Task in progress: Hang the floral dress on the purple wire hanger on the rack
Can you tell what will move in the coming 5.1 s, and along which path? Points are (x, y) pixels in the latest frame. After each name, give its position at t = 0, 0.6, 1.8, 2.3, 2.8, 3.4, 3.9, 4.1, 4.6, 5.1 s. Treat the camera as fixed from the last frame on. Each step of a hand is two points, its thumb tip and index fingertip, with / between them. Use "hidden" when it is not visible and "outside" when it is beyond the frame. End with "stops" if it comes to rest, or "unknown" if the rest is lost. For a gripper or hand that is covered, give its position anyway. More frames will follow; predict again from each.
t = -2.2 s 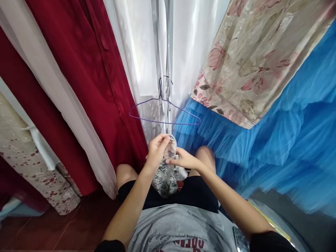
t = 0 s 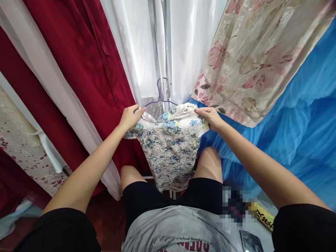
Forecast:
white and blue floral dress: (169, 146) (162, 150) (170, 141) (171, 147) (170, 147) (168, 146) (175, 143) (175, 140) (171, 140) (173, 145)
purple wire hanger: (162, 107) (142, 114) (175, 98) (167, 110) (171, 110) stops
left hand: (144, 109)/(139, 115) (136, 107)/(132, 117) (128, 135)/(148, 133) (158, 168)/(158, 160) (161, 181)/(160, 172) (162, 182)/(161, 174) (175, 171)/(173, 169) (180, 169)/(181, 174) (177, 171)/(180, 170) (170, 107)/(172, 110)
right hand: (195, 110)/(195, 115) (171, 114)/(178, 119) (206, 110)/(204, 113) (198, 112)/(199, 116) (174, 162)/(175, 164) (175, 161)/(178, 167) (176, 168)/(179, 174) (181, 161)/(185, 168) (175, 112)/(176, 115) (175, 118)/(180, 122)

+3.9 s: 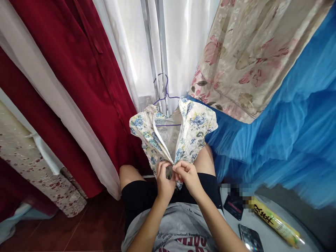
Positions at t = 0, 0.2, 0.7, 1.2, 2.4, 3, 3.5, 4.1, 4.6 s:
white and blue floral dress: (172, 142) (172, 139) (168, 139) (170, 143) (186, 161) (183, 170) (174, 154) (161, 144) (172, 141)
left hand: (172, 169)/(171, 168) (178, 167)/(179, 172) (175, 170)/(178, 169) (165, 106)/(167, 108) (186, 140)/(189, 143) (180, 157)/(185, 160) (147, 148)/(144, 147) (142, 117)/(143, 120) (150, 112)/(149, 110)
right hand: (173, 167)/(177, 173) (178, 159)/(183, 167) (171, 110)/(172, 113) (171, 117)/(176, 120) (185, 158)/(184, 154) (191, 134)/(186, 144) (189, 127)/(187, 125) (176, 125)/(174, 124) (201, 113)/(202, 107)

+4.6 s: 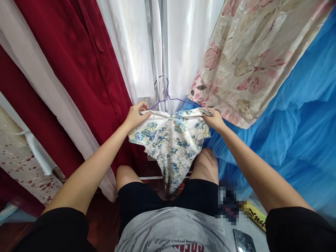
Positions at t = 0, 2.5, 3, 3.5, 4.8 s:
white and blue floral dress: (171, 143) hidden hidden (160, 149) (165, 142)
purple wire hanger: (169, 105) hidden hidden (154, 111) (154, 111)
right hand: (200, 116)/(201, 111) (195, 190)/(181, 183) (184, 187)/(175, 185) (171, 158)/(171, 156) (163, 121)/(166, 127)

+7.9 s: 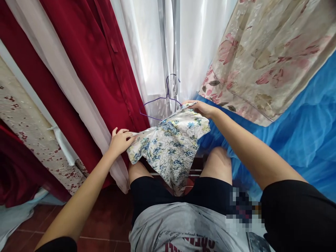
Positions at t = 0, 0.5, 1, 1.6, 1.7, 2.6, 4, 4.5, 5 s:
white and blue floral dress: (172, 146) (173, 138) (173, 144) (171, 143) (157, 164) (169, 146) (174, 147) (185, 142) (179, 137)
purple wire hanger: (167, 107) (167, 107) (170, 105) (152, 104) (135, 128) (188, 112) (180, 106) stops
left hand: (136, 137)/(135, 139) (138, 106)/(143, 103) (145, 103)/(144, 112) (145, 105)/(140, 115) (133, 108)/(137, 123) (157, 125)/(169, 130) (166, 175)/(165, 170) (187, 166)/(187, 165) (186, 169)/(189, 170)

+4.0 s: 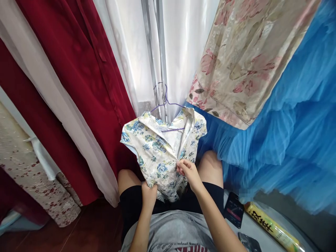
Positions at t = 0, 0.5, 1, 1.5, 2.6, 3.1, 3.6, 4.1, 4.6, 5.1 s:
white and blue floral dress: (164, 153) (174, 147) (168, 143) (169, 142) (177, 143) (184, 148) (180, 176) (172, 162) (161, 147) (165, 149)
left hand: (157, 182)/(156, 177) (177, 171)/(177, 169) (176, 174)/(179, 175) (179, 168)/(179, 169) (138, 137)/(138, 138) (171, 136)/(171, 139) (184, 151)/(188, 152) unknown
right hand: (176, 161)/(179, 168) (175, 168)/(179, 174) (175, 138)/(177, 147) (170, 117)/(172, 122) (176, 139)/(180, 143) (192, 155)/(197, 158) (177, 158)/(176, 158) (182, 135)/(182, 132) (177, 127)/(179, 130) (189, 129)/(194, 113)

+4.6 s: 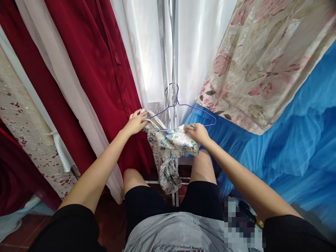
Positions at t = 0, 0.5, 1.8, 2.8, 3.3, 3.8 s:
white and blue floral dress: (169, 148) (174, 151) (175, 152) hidden hidden (169, 153)
purple wire hanger: (177, 114) (179, 115) (176, 112) hidden hidden (171, 118)
left hand: (148, 122)/(150, 122) (154, 119)/(157, 116) (141, 127)/(141, 125) unknown
right hand: (186, 129)/(188, 132) (199, 132)/(205, 115) (218, 117)/(201, 122) (211, 197)/(195, 186) (205, 193)/(195, 189) (184, 165)/(184, 165)

